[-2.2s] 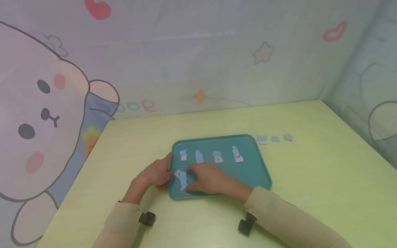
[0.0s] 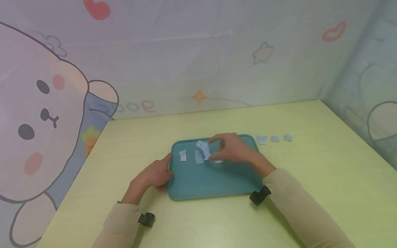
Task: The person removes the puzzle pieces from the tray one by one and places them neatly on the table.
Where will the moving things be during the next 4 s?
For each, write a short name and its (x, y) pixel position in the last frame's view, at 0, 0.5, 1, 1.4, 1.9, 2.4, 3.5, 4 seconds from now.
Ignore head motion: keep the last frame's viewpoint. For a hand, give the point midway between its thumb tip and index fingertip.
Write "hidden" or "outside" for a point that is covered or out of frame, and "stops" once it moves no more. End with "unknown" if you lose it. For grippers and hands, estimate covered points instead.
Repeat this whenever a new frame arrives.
large curved light-blue puzzle piece: (204, 149) (212, 145) (218, 141) (221, 140) (226, 137) (232, 132) (247, 129) (252, 128)
right hand: (207, 150) (214, 146) (219, 143) (222, 141) (226, 138) (233, 135) (247, 132) (251, 131)

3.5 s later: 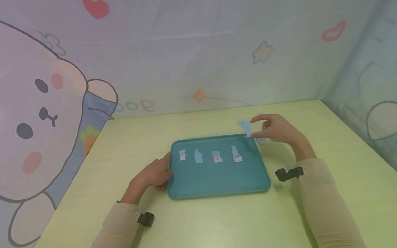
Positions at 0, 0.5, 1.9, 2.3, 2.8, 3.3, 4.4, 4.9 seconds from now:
large curved light-blue puzzle piece: (246, 127) (251, 127) (268, 126) (272, 124) (283, 124) (288, 127) (297, 130) (298, 132)
right hand: (246, 130) (251, 129) (266, 128) (270, 127) (280, 127) (285, 128) (292, 131) (293, 133)

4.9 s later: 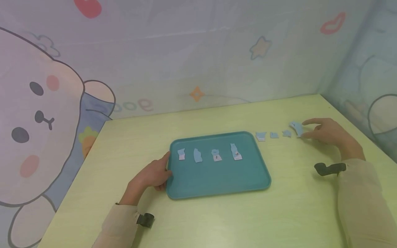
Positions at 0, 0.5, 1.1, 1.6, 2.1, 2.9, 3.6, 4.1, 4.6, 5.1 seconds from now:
tall blue and pink puzzle piece: (236, 152) (236, 152) (236, 152) (236, 152) (236, 152) (236, 152) (236, 152) (236, 151) (238, 151) (238, 144)
right hand: (293, 130) (293, 129) (293, 129) (288, 119) (265, 117) (236, 144) (234, 148) (234, 148) (236, 148) (237, 142)

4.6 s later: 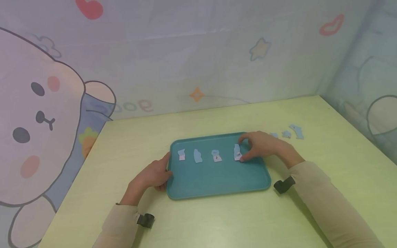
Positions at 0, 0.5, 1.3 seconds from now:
tall blue and pink puzzle piece: (238, 153) (238, 146) (241, 141)
right hand: (236, 150) (237, 144) (240, 139)

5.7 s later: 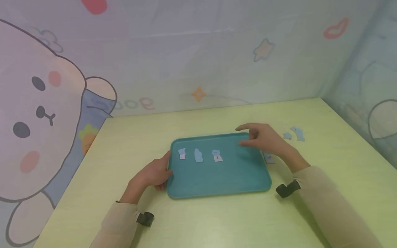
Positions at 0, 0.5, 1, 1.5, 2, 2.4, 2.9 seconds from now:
right hand: (234, 137) (223, 142) (219, 145) (218, 149) stops

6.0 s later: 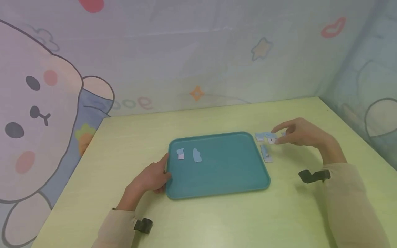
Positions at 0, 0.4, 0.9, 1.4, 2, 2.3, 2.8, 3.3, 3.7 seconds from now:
short blue and pink puzzle piece with red mark: (270, 138) (274, 140) (276, 146) (277, 149) stops
right hand: (267, 137) (271, 140) (274, 144) (274, 147) (274, 146) (267, 137) (246, 134) (227, 135) (213, 140)

